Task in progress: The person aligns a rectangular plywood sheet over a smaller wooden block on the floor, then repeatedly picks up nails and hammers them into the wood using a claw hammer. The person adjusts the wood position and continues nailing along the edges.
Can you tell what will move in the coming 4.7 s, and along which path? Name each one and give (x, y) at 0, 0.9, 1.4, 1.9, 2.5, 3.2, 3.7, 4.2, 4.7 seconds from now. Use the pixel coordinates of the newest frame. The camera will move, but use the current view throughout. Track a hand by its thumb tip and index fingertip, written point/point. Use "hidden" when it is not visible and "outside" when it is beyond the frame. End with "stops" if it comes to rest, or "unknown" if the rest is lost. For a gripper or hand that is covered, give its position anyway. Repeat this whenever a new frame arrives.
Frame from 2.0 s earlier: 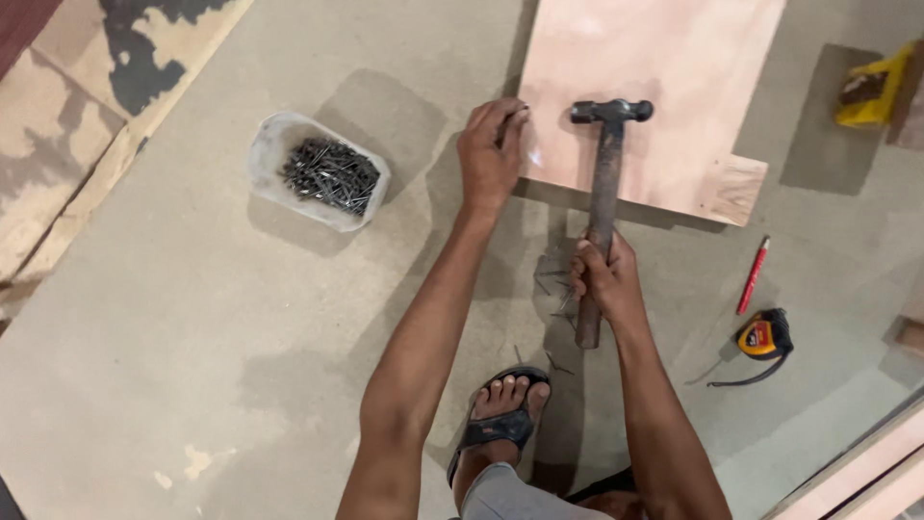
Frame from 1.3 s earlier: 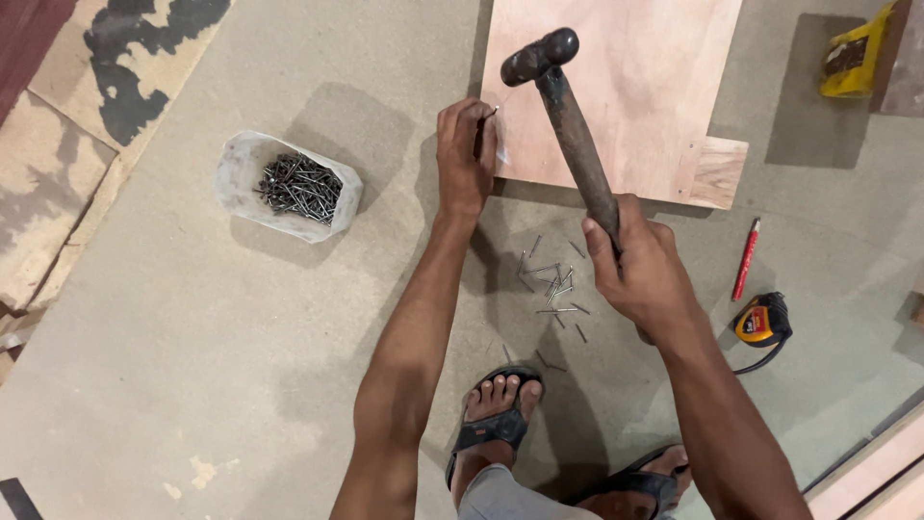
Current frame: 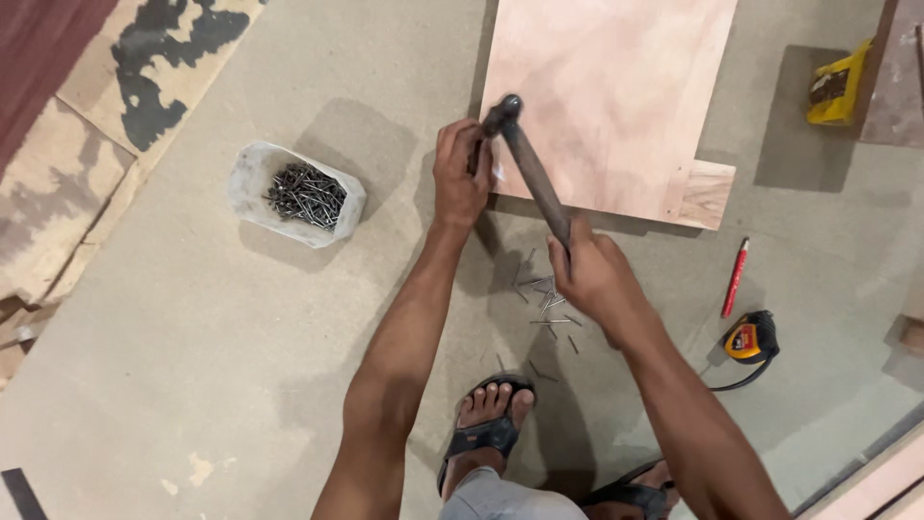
ball-peen hammer: (537, 181) (724, 195) (532, 185) (543, 177) (575, 192) (622, 228) (529, 190) (541, 158) (589, 206)
left hand: (487, 143)/(484, 132) (577, 235)/(578, 176) (571, 235)/(578, 180) (567, 228)/(571, 181) (570, 227)/(577, 176) (567, 224)/(575, 171) (560, 253)/(570, 203) (560, 236)/(565, 187) (568, 235)/(565, 188)
right hand: (559, 237)/(574, 232) (607, 232)/(608, 218) (560, 244)/(574, 226) (563, 234)/(581, 212) (555, 244)/(574, 230) (574, 245)/(592, 210) (558, 244)/(570, 224) (555, 229)/(570, 207) (563, 247)/(580, 226)

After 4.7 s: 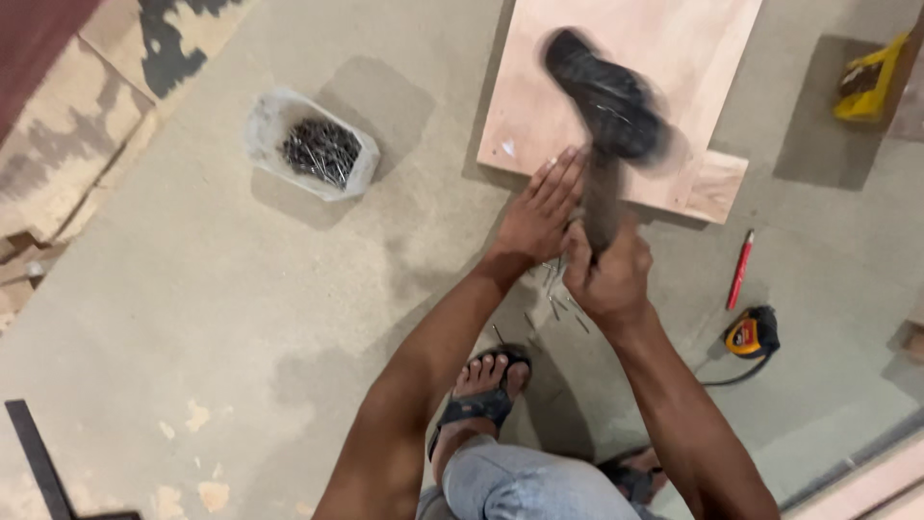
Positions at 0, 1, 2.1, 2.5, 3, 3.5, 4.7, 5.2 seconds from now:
ball-peen hammer: (602, 185) (655, 202) (657, 207) (652, 209) (671, 215) (710, 248) (705, 231) (704, 229)
steel nail: hidden hidden hidden hidden (604, 256) (659, 169) (658, 171) (652, 174)
left hand: (579, 222)/(580, 176) (539, 195)/(500, 156) (567, 194)/(556, 172) (554, 217)/(568, 200) (579, 256)/(584, 244) (624, 167)/(626, 160) stops
right hand: (573, 224)/(592, 205) (630, 236)/(633, 245) (633, 240)/(634, 247) (629, 240)/(630, 244) (649, 245)/(649, 253) (682, 284)/(682, 285) (696, 285)/(706, 275) (697, 294)/(716, 281)

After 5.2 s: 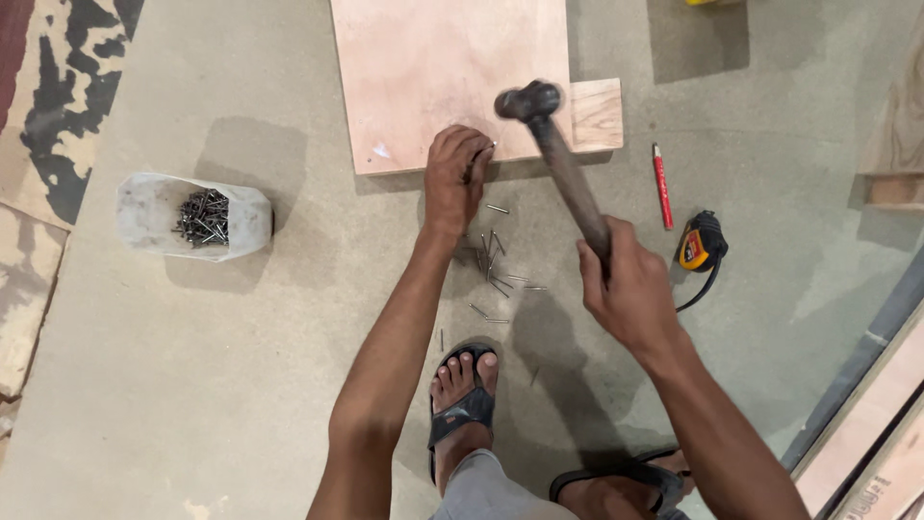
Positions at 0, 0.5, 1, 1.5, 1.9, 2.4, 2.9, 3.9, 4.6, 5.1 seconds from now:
ball-peen hammer: (569, 181) (652, 196) (714, 204) (779, 219) (773, 231) (557, 198) (558, 180) (534, 189) (544, 170) (550, 171)
steel nail: (498, 208) (498, 208) (498, 208) (498, 208) (498, 208) (498, 208) (498, 208) (498, 208) (498, 208) (458, 170)
left hand: (488, 148)/(486, 138) (485, 153)/(485, 142) (447, 203)/(469, 151) (445, 208)/(466, 149) (444, 211)/(461, 156) (448, 207)/(467, 156) (459, 213)/(465, 188) (459, 215)/(459, 205) (471, 208)/(481, 186) (485, 189)/(483, 175)
right hand: (585, 247)/(601, 228) (608, 266)/(618, 260) (636, 269)/(637, 263) (638, 251)/(644, 242) (630, 259)/(625, 255) (562, 248)/(580, 232) (570, 245)/(585, 233) (551, 248)/(566, 239) (554, 216)/(572, 206) (554, 217)/(566, 211)

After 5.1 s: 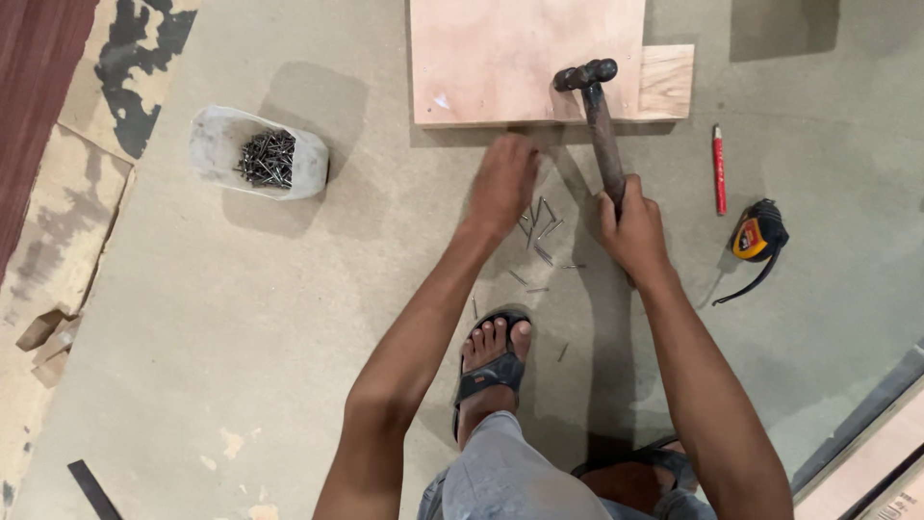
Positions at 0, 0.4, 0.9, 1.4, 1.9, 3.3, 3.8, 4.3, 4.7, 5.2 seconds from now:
ball-peen hammer: (605, 147) (603, 145) (604, 143) (538, 145) (546, 142) (606, 128) (757, 221) (539, 163) (540, 142) (548, 137)
steel nail: (516, 136) (484, 101) (484, 99) (482, 107) (479, 114) (488, 108) stops
left hand: (538, 159)/(537, 146) (486, 108)/(484, 99) (485, 107)/(483, 96) (486, 109)/(481, 100) (485, 109)/(483, 99) (453, 177)/(462, 114) (455, 182)/(461, 118) (453, 183)/(458, 115) (451, 180)/(459, 113) (457, 173)/(452, 107)
right hand: (603, 195)/(617, 190) (602, 195)/(614, 193) (599, 194)/(611, 192) (558, 199)/(578, 193) (555, 197)/(573, 185) (600, 212)/(610, 201) (614, 220)/(618, 210) (571, 216)/(566, 254) (557, 208)/(575, 204) (564, 211)/(581, 200)

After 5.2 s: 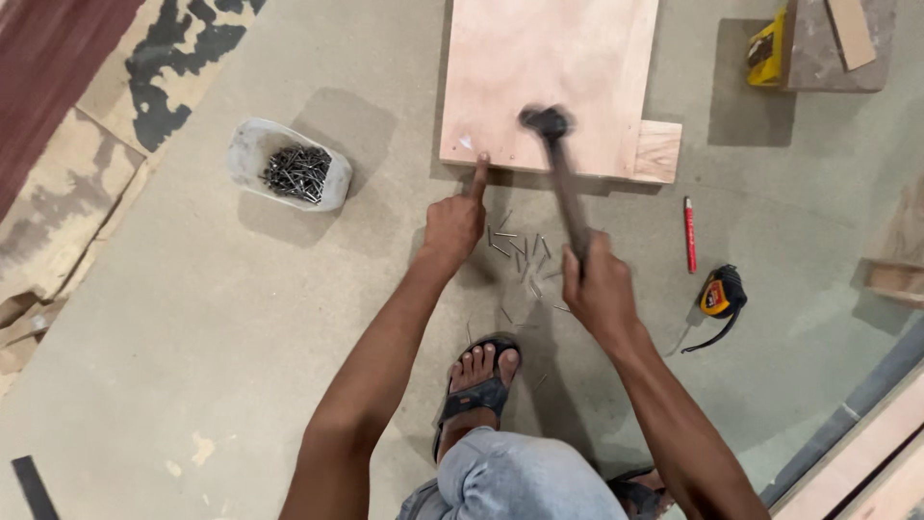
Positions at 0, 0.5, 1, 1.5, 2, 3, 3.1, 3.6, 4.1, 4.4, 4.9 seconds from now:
ball-peen hammer: (564, 191) (609, 222) (628, 241) (547, 206) (548, 196) (655, 218) (653, 219) (661, 224) (656, 224) stops
left hand: (472, 211)/(478, 154) (470, 212)/(475, 157) (476, 203)/(480, 153) (471, 209)/(480, 156) (469, 210)/(478, 155) (466, 173)/(494, 114) (487, 176)/(516, 122) (600, 189)/(613, 126) (609, 186)/(595, 119) (540, 178)/(539, 116) (531, 251)/(534, 232)
right hand: (572, 255)/(587, 248) (579, 261)/(590, 250) (575, 248)/(574, 257) (551, 256)/(562, 245) (552, 244)/(570, 241) (619, 248)/(621, 262) stops

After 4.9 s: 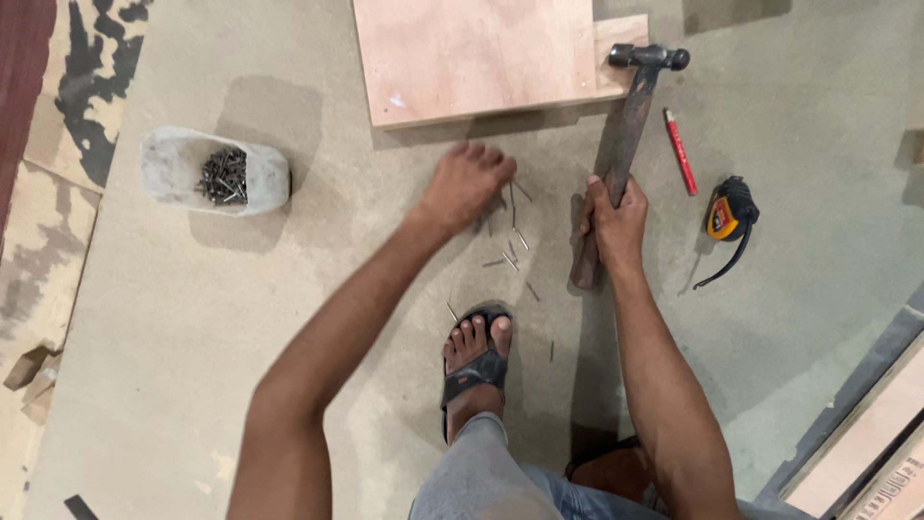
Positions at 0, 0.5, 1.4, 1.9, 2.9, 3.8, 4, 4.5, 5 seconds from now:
ball-peen hammer: (622, 144) (625, 141) (627, 144) (571, 61) (610, 11) (570, 25) (792, 58) (536, 92) (576, 81)
left hand: (498, 198)/(498, 176) (514, 187)/(512, 179) (504, 36)/(502, 24) (503, 35)/(499, 24) (485, 48)/(490, 36) (472, 142)/(464, 87) (469, 140)/(461, 87) (468, 141)/(462, 87) (462, 135)/(464, 84)
right hand: (593, 175)/(600, 192) (591, 178)/(596, 193) (598, 179)/(598, 194) (587, 123)/(610, 114) (615, 120)/(636, 116) (583, 134)/(601, 131) (629, 99)/(648, 95) (561, 161)/(579, 150) (579, 162)/(592, 153)

